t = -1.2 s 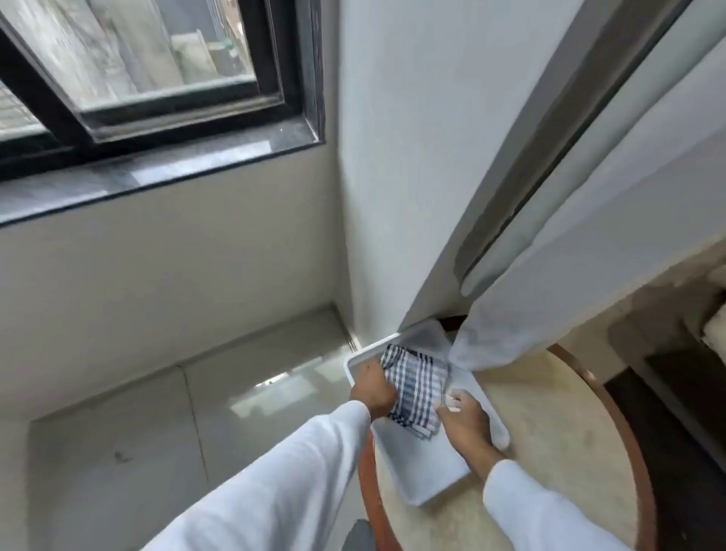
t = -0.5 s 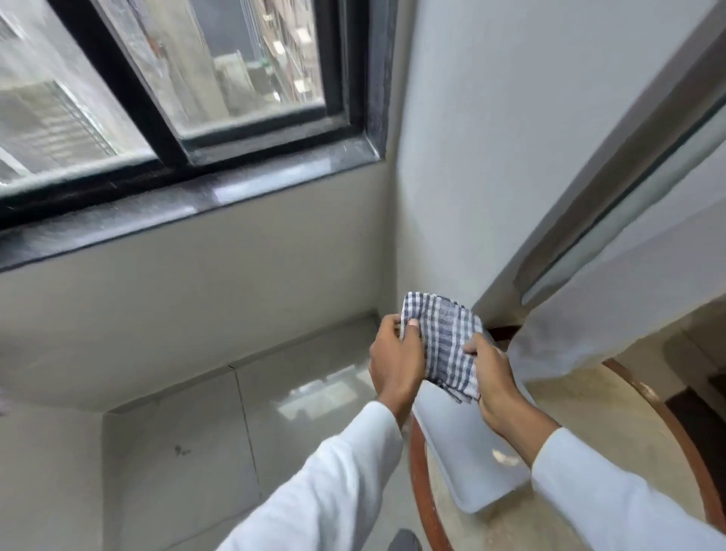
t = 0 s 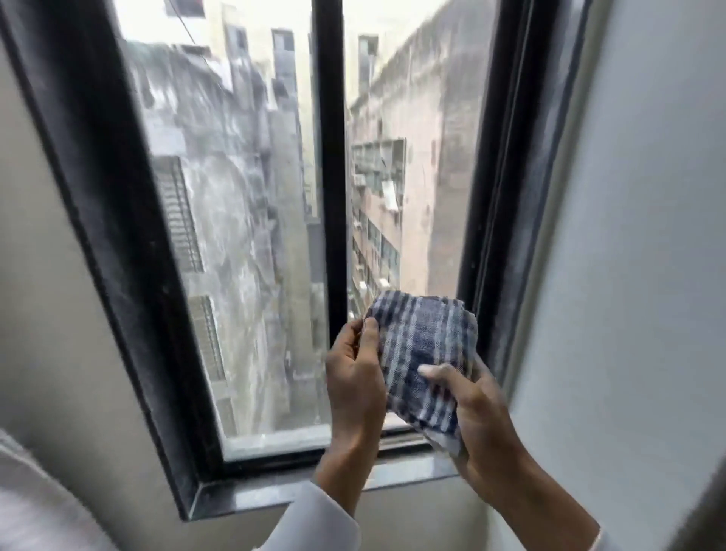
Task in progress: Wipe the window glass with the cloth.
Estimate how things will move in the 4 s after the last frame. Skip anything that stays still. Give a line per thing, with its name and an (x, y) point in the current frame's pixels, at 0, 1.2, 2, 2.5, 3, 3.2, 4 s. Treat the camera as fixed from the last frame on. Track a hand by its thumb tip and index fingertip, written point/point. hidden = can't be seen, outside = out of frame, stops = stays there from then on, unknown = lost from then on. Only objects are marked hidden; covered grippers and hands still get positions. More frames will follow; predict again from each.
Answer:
checkered cloth: (421, 358) (277, 155) (269, 226) (229, 196) (207, 173) (256, 191) (418, 143)
left hand: (368, 320)/(390, 319) (160, 178)/(114, 131) (162, 183)/(115, 137) (163, 178)/(122, 140) (157, 174)/(119, 132) (157, 174)/(121, 133) (352, 204)/(335, 139)
right hand: (419, 374)/(418, 344) (259, 183)/(261, 147) (251, 250)/(245, 219) (227, 218)/(205, 191) (222, 186)/(190, 161) (258, 210)/(241, 184) (402, 169)/(410, 135)

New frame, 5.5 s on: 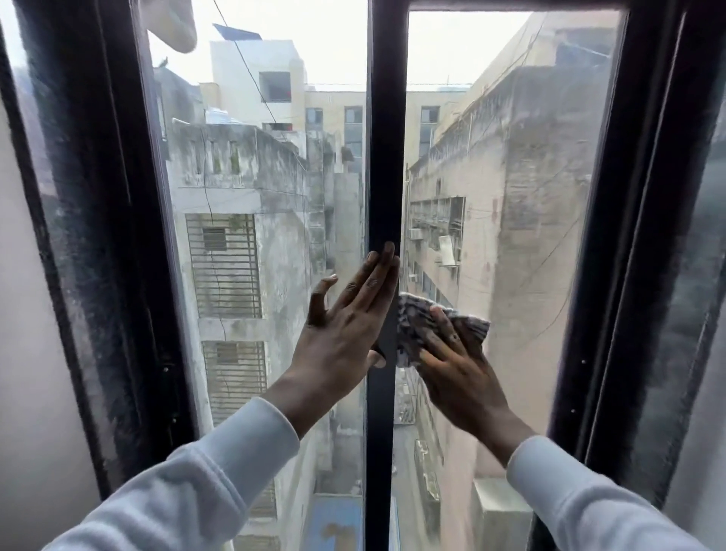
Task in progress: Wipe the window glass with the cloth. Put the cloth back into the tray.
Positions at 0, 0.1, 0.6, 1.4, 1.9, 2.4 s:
checkered cloth: (438, 329) (476, 276) (460, 249) (452, 391) outside outside
left hand: (378, 352)/(388, 259) (377, 354)/(387, 258) (384, 353)/(392, 260) (400, 344)/(397, 262) outside outside
right hand: (425, 362)/(404, 326) (457, 303)/(452, 266) (449, 275)/(436, 237) (475, 362)/(447, 343) outside unknown

